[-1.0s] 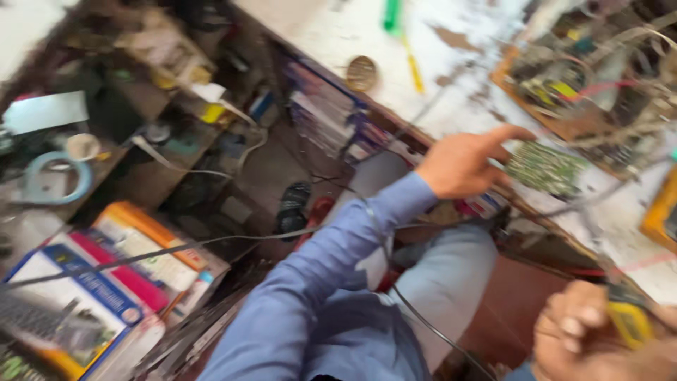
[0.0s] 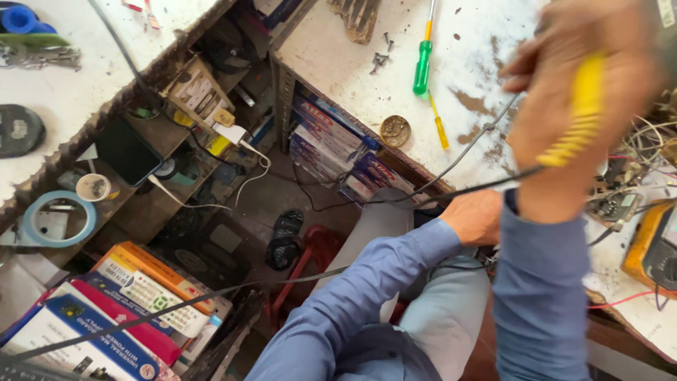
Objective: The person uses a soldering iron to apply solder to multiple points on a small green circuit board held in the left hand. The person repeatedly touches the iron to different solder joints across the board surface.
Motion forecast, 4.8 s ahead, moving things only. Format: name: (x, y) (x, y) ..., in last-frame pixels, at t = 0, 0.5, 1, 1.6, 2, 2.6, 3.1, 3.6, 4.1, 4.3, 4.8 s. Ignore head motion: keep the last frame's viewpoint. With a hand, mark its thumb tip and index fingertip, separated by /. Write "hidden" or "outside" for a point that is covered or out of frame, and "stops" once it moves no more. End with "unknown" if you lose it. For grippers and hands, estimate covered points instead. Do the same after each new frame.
yellow soldering iron: (590, 72) (462, 98) (466, 127) (468, 121) (485, 121) (521, 143) (638, 299) (631, 280) (627, 270) (624, 274) (632, 277)
small green circuit board: (553, 211) (549, 207) (551, 206) (552, 208) (548, 207) (556, 208) (553, 197) stops
thin yellow screwdriver: (439, 124) (434, 101) (425, 138) (426, 134) (434, 132) (454, 142) (572, 246) (586, 230) (580, 225) (577, 227) (586, 229)
left hand: (509, 220)/(506, 206) (523, 214)/(536, 194) (506, 207)/(535, 176) (516, 207)/(540, 179) (514, 212)/(538, 181) (499, 217)/(521, 184) (518, 207)/(540, 171) stops
right hand: (560, 41)/(536, 46) (440, 119)/(441, 111) (434, 147)/(444, 139) (438, 136)/(444, 131) (442, 134)/(459, 128) (467, 151)/(484, 145) (593, 268)/(616, 286) (598, 245)/(611, 265) (589, 238)/(601, 259) (590, 241)/(601, 262) (599, 244)/(606, 263)

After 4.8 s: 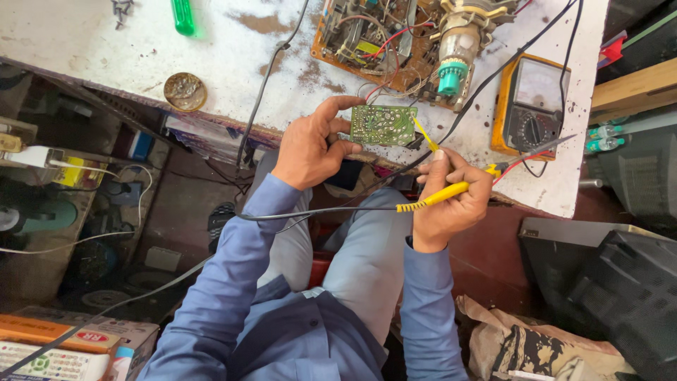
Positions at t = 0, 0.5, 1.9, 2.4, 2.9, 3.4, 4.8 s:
yellow soldering iron: (479, 179) (480, 179) (477, 183) (462, 184) (596, 262) (588, 216) (472, 207)
thin yellow screwdriver: (432, 144) (431, 146) (429, 153) (416, 154) (586, 212) (539, 193) (542, 186)
right hand: (441, 156)/(453, 174) (445, 154)/(455, 175) (431, 158)/(452, 178) (419, 158)/(440, 181) (592, 224)/(595, 247) (573, 192)/(572, 203) (492, 200)/(470, 196)

